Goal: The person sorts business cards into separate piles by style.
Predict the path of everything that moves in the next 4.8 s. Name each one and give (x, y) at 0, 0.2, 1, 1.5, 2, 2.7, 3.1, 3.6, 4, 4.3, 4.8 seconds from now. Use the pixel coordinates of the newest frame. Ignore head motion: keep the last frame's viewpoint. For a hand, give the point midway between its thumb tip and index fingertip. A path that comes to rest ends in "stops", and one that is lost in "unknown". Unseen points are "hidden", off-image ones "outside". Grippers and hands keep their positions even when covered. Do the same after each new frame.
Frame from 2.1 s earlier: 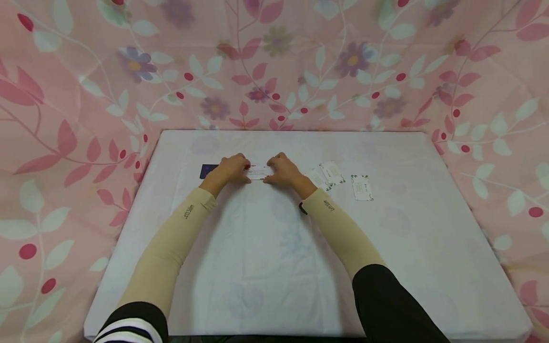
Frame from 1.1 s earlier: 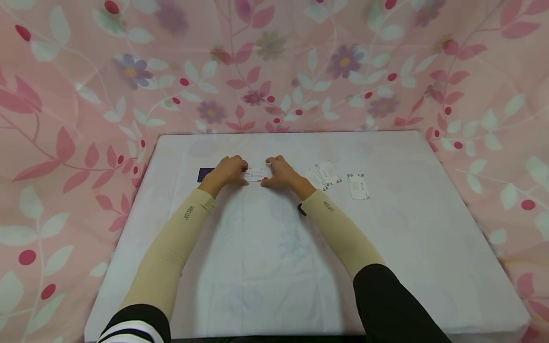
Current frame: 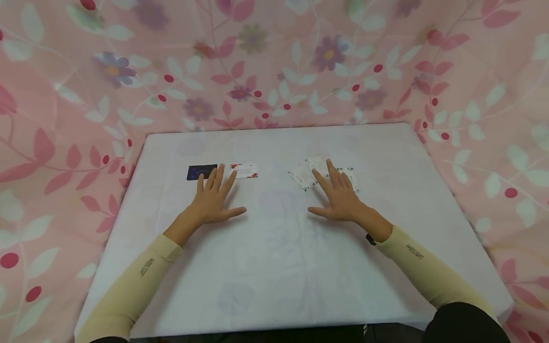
white card with green leaf corners: (302, 177) (302, 177) (302, 177) (302, 177) (305, 179) (302, 183) (301, 185) (300, 185) (297, 186) (294, 187) (292, 186)
right hand: (310, 190) (315, 189) (312, 186) (301, 179) (308, 183) (304, 186) (304, 181) (305, 177) (302, 181) (295, 190) (293, 187)

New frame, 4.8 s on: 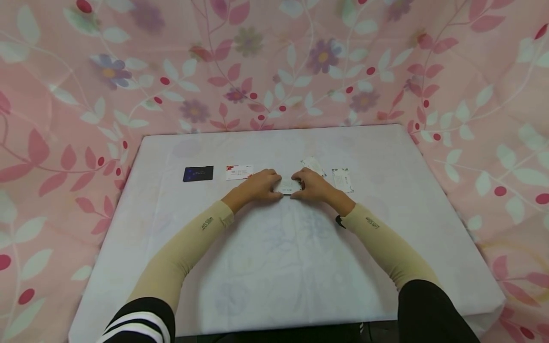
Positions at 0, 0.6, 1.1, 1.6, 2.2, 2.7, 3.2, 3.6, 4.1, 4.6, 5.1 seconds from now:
white card with green leaf corners: (287, 187) (280, 172) stops
left hand: (280, 188) (271, 175) (268, 174) (268, 174) (269, 173) (269, 174) (273, 169) (268, 169) (252, 190) (247, 200) (255, 206)
right hand: (289, 188) (281, 173) (279, 172) (280, 172) (280, 172) (280, 172) (279, 169) (285, 169) (293, 191) (300, 204) (313, 210)

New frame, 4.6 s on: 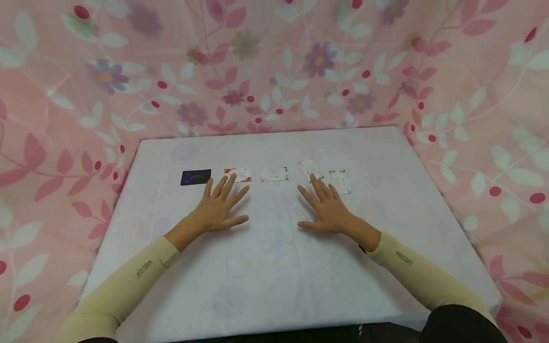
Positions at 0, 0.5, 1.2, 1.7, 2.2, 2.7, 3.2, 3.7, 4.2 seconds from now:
left hand: (244, 202) (253, 208) (272, 202) (288, 174) (295, 167) (306, 166) (308, 167) (305, 162) (300, 163)
right hand: (298, 205) (311, 211) (331, 202) (324, 181) (312, 177) (310, 178) (310, 176) (312, 165) (311, 161)

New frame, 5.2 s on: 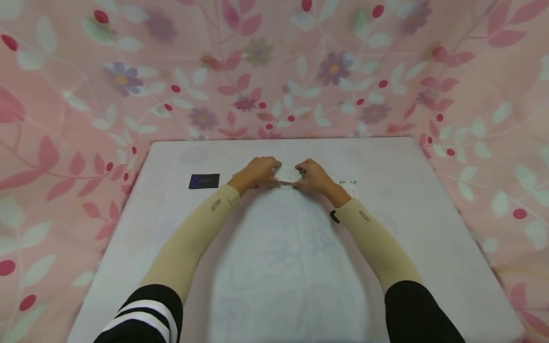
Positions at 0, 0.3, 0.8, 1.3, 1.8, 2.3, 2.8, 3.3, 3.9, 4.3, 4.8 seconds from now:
left hand: (279, 174) (276, 179) (274, 183) (274, 184) (274, 184) (274, 183) (275, 182) (278, 180) (284, 171) (258, 192) (252, 211)
right hand: (292, 177) (288, 179) (288, 182) (289, 182) (289, 182) (289, 182) (289, 182) (289, 181) (293, 181) (302, 203) (307, 216)

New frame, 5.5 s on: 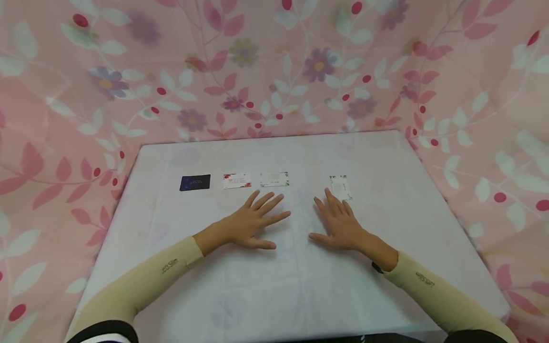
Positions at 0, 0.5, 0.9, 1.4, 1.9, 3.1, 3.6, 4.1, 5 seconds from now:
white card with green leaf corners: (341, 187) (341, 187) (341, 187) (339, 189) (337, 188) (329, 191) (315, 185) (284, 179) (276, 179)
left hand: (280, 230) (317, 190) (328, 178) (337, 186) (330, 185) (322, 188) (308, 184) (274, 181) (267, 182)
right hand: (311, 217) (336, 199) (340, 196) (339, 194) (337, 190) (333, 194) (319, 190) (287, 182) (279, 180)

